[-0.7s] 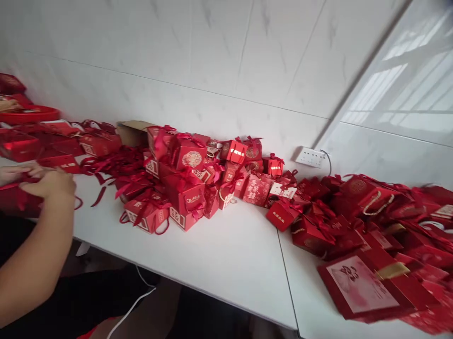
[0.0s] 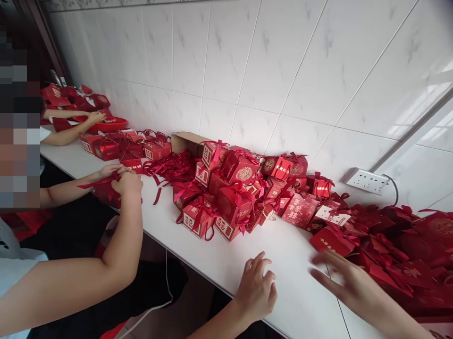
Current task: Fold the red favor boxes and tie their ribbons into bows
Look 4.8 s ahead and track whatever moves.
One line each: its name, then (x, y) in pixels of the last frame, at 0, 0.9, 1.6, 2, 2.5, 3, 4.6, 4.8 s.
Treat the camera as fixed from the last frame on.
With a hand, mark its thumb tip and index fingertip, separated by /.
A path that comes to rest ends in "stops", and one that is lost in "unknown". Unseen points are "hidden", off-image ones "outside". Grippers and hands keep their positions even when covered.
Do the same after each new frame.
red hexagonal box with round gold emblem: (235, 204) (261, 198) (238, 206) (238, 206) (238, 206) (238, 206) (286, 173) (271, 143)
dark red box with gold print and ribbon: (241, 169) (241, 169) (236, 165) (275, 150) (250, 165) (251, 164) (256, 160) (256, 160)
left hand: (270, 284)/(273, 278) (227, 258)/(233, 251) (228, 264)/(237, 258) (228, 260)/(235, 257) (228, 260)/(235, 258) (228, 262)/(236, 260) (239, 166)/(242, 171) (232, 160)/(240, 167)
right hand: (290, 258)/(289, 245) (263, 205)/(283, 188) (234, 168)/(256, 157) (275, 156)/(292, 145) (252, 167)/(259, 154) (252, 168)/(262, 156) (293, 165)/(316, 145) (275, 135)/(296, 118)

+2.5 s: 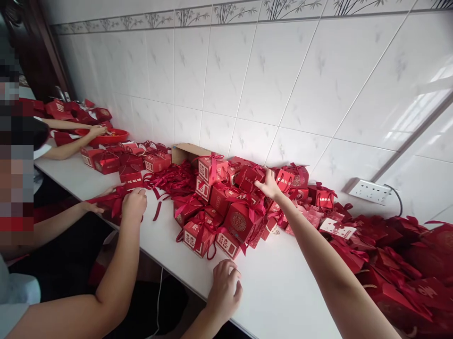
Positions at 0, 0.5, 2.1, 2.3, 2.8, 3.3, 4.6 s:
red hexagonal box with round gold emblem: (241, 222) (241, 222) (289, 189) (272, 159) (263, 154) (246, 205) (285, 171)
left hand: (232, 284)/(240, 282) (233, 286)/(241, 284) (241, 181)/(245, 186) (234, 176)/(242, 182) (232, 233)/(236, 233) (233, 281)/(240, 282) (238, 190)/(225, 171)
right hand: (254, 181)/(260, 168) (254, 182)/(263, 169) (296, 182)/(318, 162) (277, 153)/(296, 136) (275, 159)/(295, 138) (246, 220)/(255, 206) (297, 170)/(308, 164)

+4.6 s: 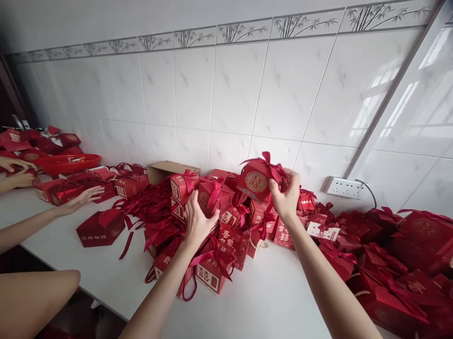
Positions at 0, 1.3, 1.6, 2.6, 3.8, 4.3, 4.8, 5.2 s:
red hexagonal box with round gold emblem: (259, 182) (245, 190) stops
red 歡喜 favor box with ribbon and cord handles: (170, 266) (170, 269) (167, 271) (227, 338) outside outside outside outside
left hand: (215, 209)/(197, 190) (178, 282)/(152, 264) (174, 284)/(146, 263) outside/(183, 329) (212, 270)/(204, 284) (284, 243)/(295, 255) (265, 317)/(253, 325) outside
right hand: (268, 180)/(279, 172) (235, 242)/(234, 234) (215, 272)/(212, 272) outside outside (361, 273)/(319, 263) (369, 311)/(367, 332) outside

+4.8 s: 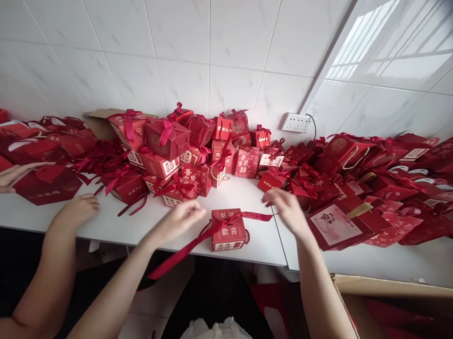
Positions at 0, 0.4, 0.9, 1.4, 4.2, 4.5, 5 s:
red 歡喜 favor box with ribbon and cord handles: (229, 230) (229, 228) (229, 228) (229, 225) hidden (223, 241) (228, 236)
left hand: (202, 211)/(196, 218) (217, 230)/(206, 236) (210, 225)/(197, 232) (212, 218)/(201, 228) (152, 263)/(150, 243) (216, 233)/(217, 220) (215, 226)/(212, 227)
right hand: (271, 192)/(268, 204) (240, 223)/(250, 232) (245, 223)/(254, 232) (246, 215)/(251, 226) unknown

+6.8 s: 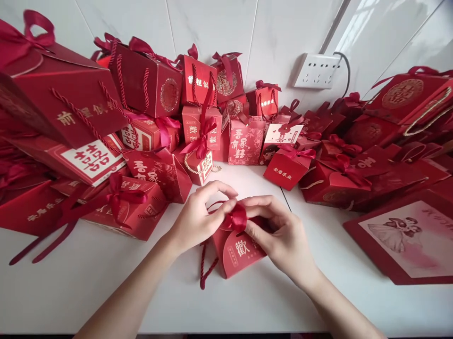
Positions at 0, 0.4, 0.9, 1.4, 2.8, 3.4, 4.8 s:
red 歡喜 favor box with ribbon and cord handles: (239, 243) (240, 240) (245, 240) (247, 240) (260, 271) (258, 267) (260, 271)
left hand: (233, 202)/(235, 202) (240, 215)/(234, 216) (243, 208)/(236, 213) (244, 210)/(240, 216) (242, 257)/(233, 269) (239, 250)/(233, 262) (231, 255)/(211, 278)
right hand: (242, 221)/(242, 208) (247, 219)/(246, 211) (254, 223)/(248, 219) (255, 216)/(252, 211) (303, 253)/(298, 262) (284, 245)/(300, 270) (292, 256)/(307, 286)

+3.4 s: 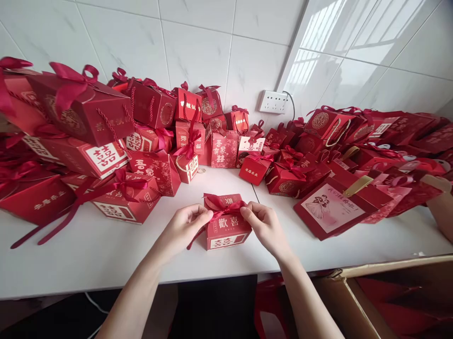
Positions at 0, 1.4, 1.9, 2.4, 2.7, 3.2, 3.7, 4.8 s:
red 歡喜 favor box with ribbon and cord handles: (226, 221) (228, 227) (228, 228) (218, 226) (222, 232) stops
left hand: (214, 210)/(211, 223) (209, 217)/(196, 234) (210, 214)/(200, 208) (180, 206)/(170, 185) (221, 225)/(223, 205) (214, 217)/(227, 215) (222, 223)/(226, 217) (205, 213)/(195, 230)
right hand: (241, 206)/(252, 222) (249, 216)/(258, 236) (265, 212)/(256, 224) (253, 237)/(256, 235) (252, 247)/(249, 253) (226, 290)/(214, 273) (245, 254)/(249, 272) (242, 214)/(252, 234)

